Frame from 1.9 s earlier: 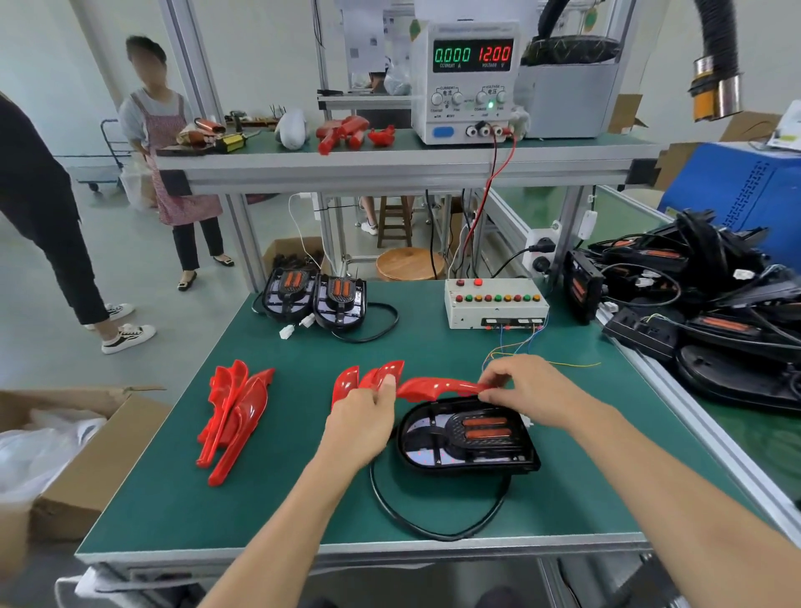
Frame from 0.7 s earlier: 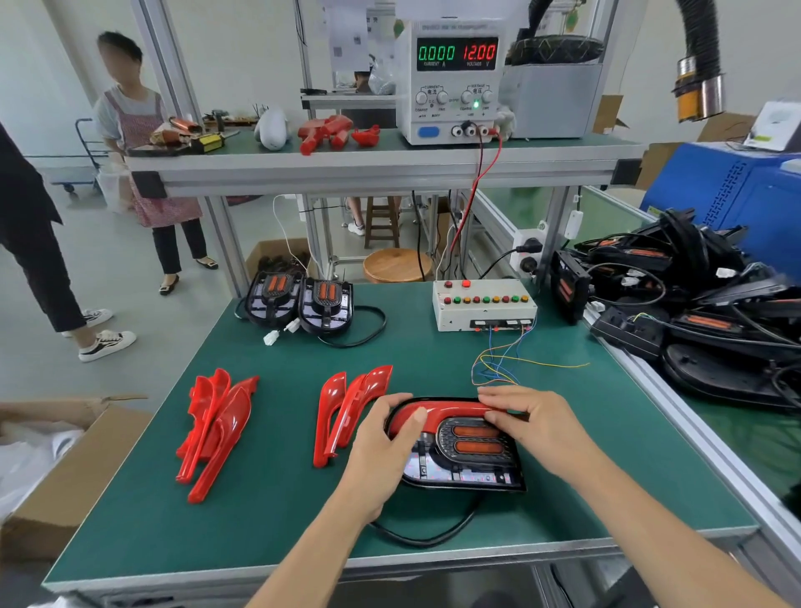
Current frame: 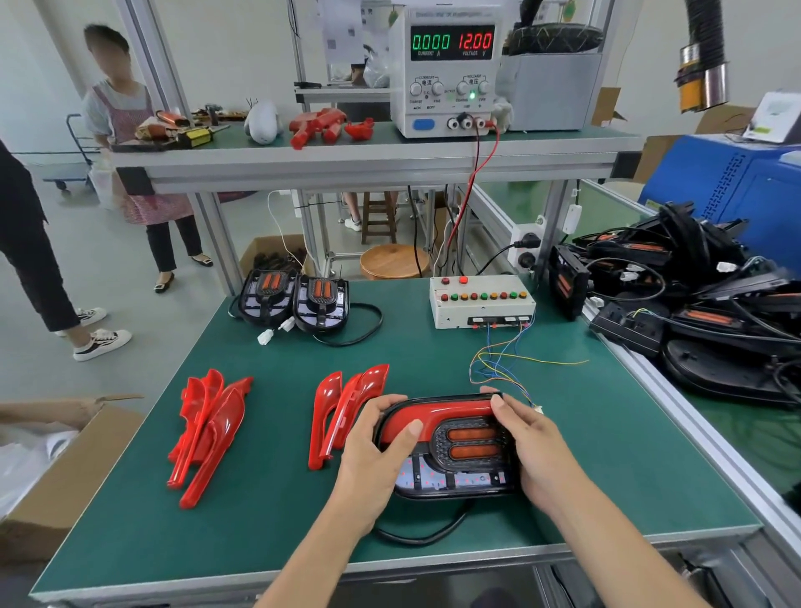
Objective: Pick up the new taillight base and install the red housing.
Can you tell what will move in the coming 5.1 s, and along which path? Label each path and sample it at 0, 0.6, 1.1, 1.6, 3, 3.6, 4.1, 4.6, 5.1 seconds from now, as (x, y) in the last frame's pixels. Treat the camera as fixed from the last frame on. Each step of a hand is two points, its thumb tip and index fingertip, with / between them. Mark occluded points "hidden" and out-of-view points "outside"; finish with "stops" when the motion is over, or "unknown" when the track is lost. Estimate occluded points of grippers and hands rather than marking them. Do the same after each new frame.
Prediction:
black taillight base with cable: (451, 448) (449, 448) (448, 447) (450, 452) (453, 448) (459, 452) (459, 454) (460, 459) (481, 461)
curved red housing piece: (433, 411) (432, 412) (432, 411) (440, 415) (440, 411) (431, 419) (430, 414) (439, 414) (496, 444)
left hand: (417, 420)/(410, 399) (412, 422)/(410, 401) (411, 418)/(408, 407) (412, 401)/(414, 424) (420, 425)/(419, 418) (412, 424)/(424, 414) (412, 427)/(425, 416) (415, 418)/(423, 406) (259, 401)/(236, 392)
right hand: (488, 400)/(473, 395) (482, 401)/(471, 395) (483, 402)/(474, 395) (480, 400)/(471, 395) (489, 401)/(478, 398) (414, 412)/(419, 412) (409, 417)/(419, 422) (427, 408)/(422, 414) (464, 407)/(465, 435)

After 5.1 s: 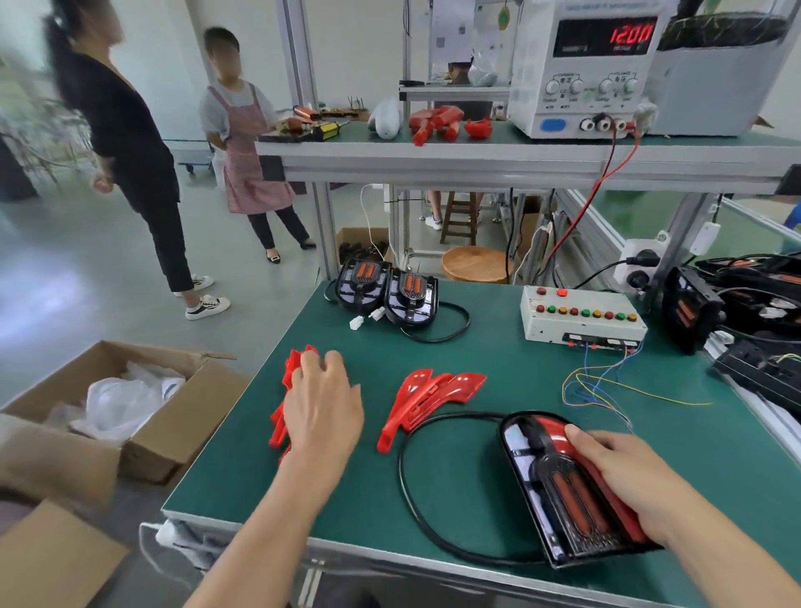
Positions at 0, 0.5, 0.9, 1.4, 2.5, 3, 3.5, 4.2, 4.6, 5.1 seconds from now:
black taillight base with cable: (573, 489) (569, 492) (565, 489) (566, 482) (561, 490) (560, 477) (549, 448) (542, 421) (546, 423) (542, 430)
curved red housing piece: (593, 474) (592, 476) (589, 475) (591, 471) (587, 483) (588, 469) (577, 426) (557, 395) (561, 397) (558, 403)
curved red housing piece: (312, 411) (308, 410) (364, 381) (503, 453) (535, 482) (532, 469) (526, 451) (518, 425) (521, 428) (512, 435)
left hand: (354, 382)/(335, 370) (322, 401)/(316, 372) (376, 372)/(367, 376) (507, 408)/(506, 403) (527, 416)/(515, 402) (540, 423)/(514, 416) (534, 412)/(535, 407) (513, 398)/(510, 392) (513, 403)/(512, 393) (474, 384)/(496, 393)
right hand: (560, 427)/(557, 456) (554, 426)/(554, 459) (553, 427)/(549, 457) (561, 421)/(561, 456) (563, 426)/(557, 465) (568, 415)/(558, 447) (613, 414)/(630, 407) (566, 462)/(545, 468) (566, 467)/(548, 465) (560, 481)/(541, 475)

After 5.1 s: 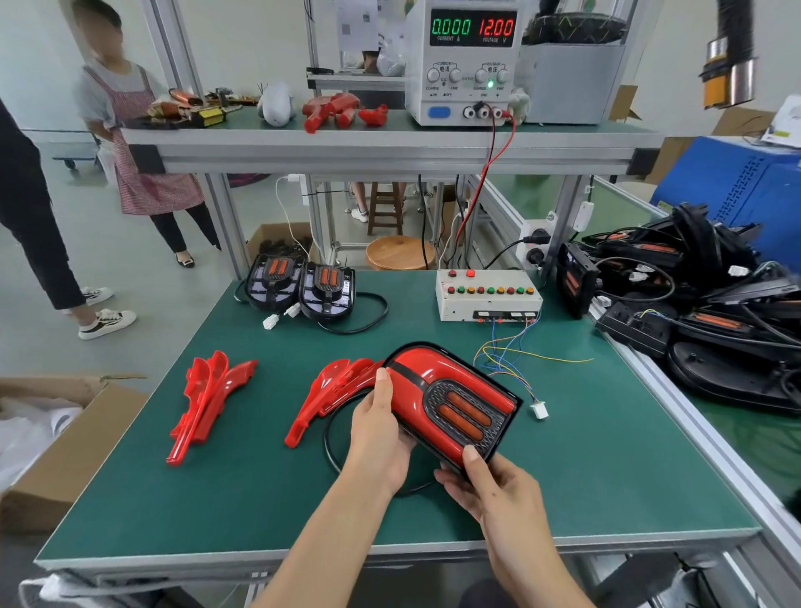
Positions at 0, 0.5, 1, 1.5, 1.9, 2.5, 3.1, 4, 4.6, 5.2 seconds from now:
black taillight base with cable: (451, 404) (452, 403) (449, 418) (464, 432) (471, 437) (476, 431) (479, 428) (486, 410) (483, 409) (478, 416)
curved red housing piece: (463, 376) (464, 376) (466, 389) (489, 411) (497, 418) (501, 414) (505, 414) (517, 400) (515, 401) (511, 406)
curved red housing piece: (421, 412) (422, 412) (418, 426) (430, 435) (438, 440) (440, 432) (447, 422) (455, 396) (454, 394) (449, 399)
left hand: (386, 369)/(409, 375) (385, 370)/(406, 373) (391, 373)/(404, 370) (406, 367)/(424, 363) (412, 369)/(435, 374) (419, 372)/(435, 367) (439, 393)/(454, 410) (452, 433)/(461, 428) (447, 430)/(456, 427) (437, 436)/(452, 425)
right hand: (467, 448)/(451, 445) (467, 449)/(454, 441) (505, 440)/(522, 449) (410, 367)/(408, 363) (420, 371)/(415, 371) (431, 361)/(428, 363) (436, 368)/(445, 366) (462, 340)/(467, 356) (463, 336)/(472, 353) (492, 341)/(486, 357)

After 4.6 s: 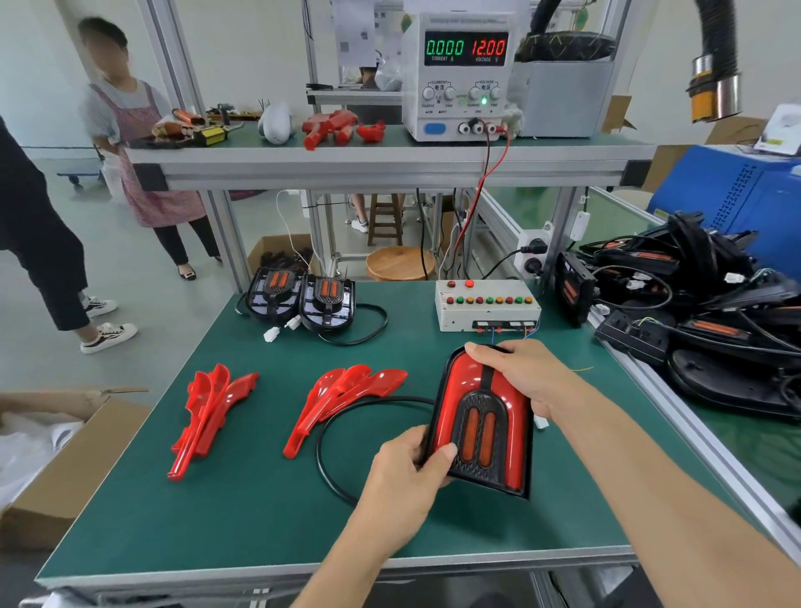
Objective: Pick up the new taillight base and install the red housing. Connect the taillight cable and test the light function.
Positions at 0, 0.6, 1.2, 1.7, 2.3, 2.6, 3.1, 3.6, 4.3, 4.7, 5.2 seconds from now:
black taillight base with cable: (483, 420) (478, 427) (477, 460) (451, 430) (454, 459) (457, 458) (459, 446) (458, 436) (471, 451) stops
curved red housing piece: (514, 411) (510, 417) (510, 453) (478, 422) (482, 451) (484, 450) (485, 439) (485, 428) (493, 457) stops
curved red housing piece: (453, 405) (449, 411) (451, 436) (422, 417) (427, 441) (429, 441) (432, 429) (429, 420) (437, 450) stops
white test connector with coloured wires: (541, 421) (541, 421) (541, 421) (541, 421) (541, 421) (541, 421) (541, 421) (541, 421) (541, 421) (561, 413) (570, 402)
left hand: (447, 441)/(456, 438) (437, 448)/(452, 436) (442, 444)/(449, 464) (418, 433)/(419, 461) (422, 452)/(421, 462) (424, 450)/(421, 458) (419, 452)/(426, 452) (424, 442)/(422, 439) (509, 384)/(516, 373) (546, 400)/(557, 400) (559, 396)/(568, 395)
right hand: (462, 347)/(471, 364) (490, 352)/(485, 367) (528, 415)/(507, 417) (495, 440)/(495, 437) (581, 460)/(575, 435) (579, 470)/(580, 462) (599, 427)/(575, 449) (642, 426)/(581, 457) (590, 445)/(579, 458) (592, 438)/(567, 442) (589, 412)/(563, 436)

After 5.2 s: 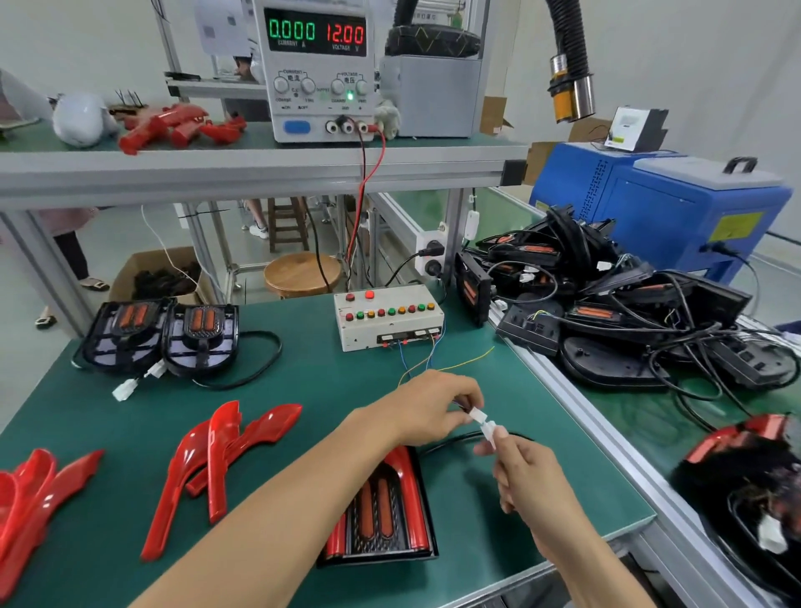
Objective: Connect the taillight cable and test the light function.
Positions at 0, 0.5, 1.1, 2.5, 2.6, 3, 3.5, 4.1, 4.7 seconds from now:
black taillight base with cable: (378, 496) (378, 496) (378, 496) (378, 496) (378, 496) (378, 496) (375, 497) (376, 494) (389, 464)
curved red housing piece: (409, 486) (409, 486) (409, 486) (409, 486) (409, 486) (409, 486) (409, 485) (408, 483) (424, 449)
curved red housing piece: (338, 524) (338, 524) (338, 524) (338, 524) (338, 524) (338, 524) (342, 484) (341, 483) (357, 447)
white test connector with coloured wires: (478, 416) (471, 422) (476, 423) (467, 442) (468, 444) (460, 442) (448, 456) stops
left hand: (467, 413)/(476, 409) (465, 412)/(473, 412) (460, 417)/(479, 412) (461, 446)/(458, 437) (461, 445)/(457, 438) (454, 444)/(457, 433) (402, 344)/(391, 365) (351, 347)/(355, 318) (348, 354)/(354, 321)
right hand: (496, 426)/(475, 456) (487, 429)/(468, 462) (487, 428)/(470, 463) (480, 438)/(471, 480) (480, 438)/(471, 482) (467, 440)/(475, 472) (422, 503)/(423, 507) (419, 482)/(403, 488) (433, 478)/(424, 450)

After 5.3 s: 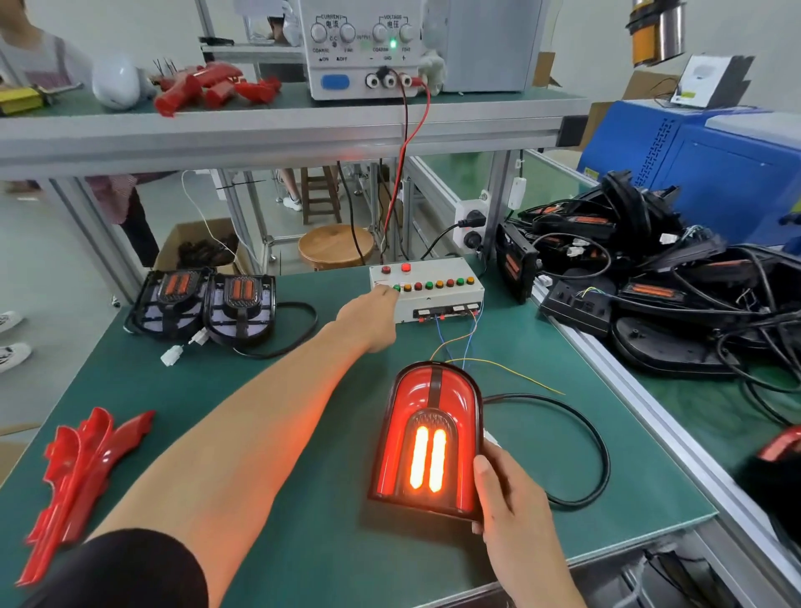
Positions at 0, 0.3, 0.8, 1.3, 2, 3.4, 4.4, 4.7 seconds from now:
black taillight base with cable: (429, 441) (431, 440) (432, 438) (433, 438) (435, 439) (417, 449) stops
curved red housing piece: (464, 427) (465, 428) (468, 426) (469, 426) (471, 426) (451, 439) (447, 455) (447, 455)
curved red housing piece: (399, 422) (400, 421) (401, 421) (402, 420) (404, 419) (385, 435) (379, 464) (379, 464)
white test connector with coloured wires: (488, 436) (488, 436) (488, 436) (488, 436) (488, 436) (488, 436) (504, 432) (509, 430)
left hand: (383, 323)/(390, 295) (386, 319)/(396, 288) (389, 313)/(408, 285) (385, 312)/(408, 282) (434, 311)/(455, 275) (476, 369)/(483, 376) (499, 439)/(495, 426) (494, 418)/(491, 422)
right hand: (476, 459)/(467, 431) (478, 459)/(469, 430) (479, 459)/(473, 431) (480, 460)/(473, 431) (483, 460)/(478, 433) (464, 453)/(454, 437) (518, 437)/(518, 461) (506, 426)/(532, 470)

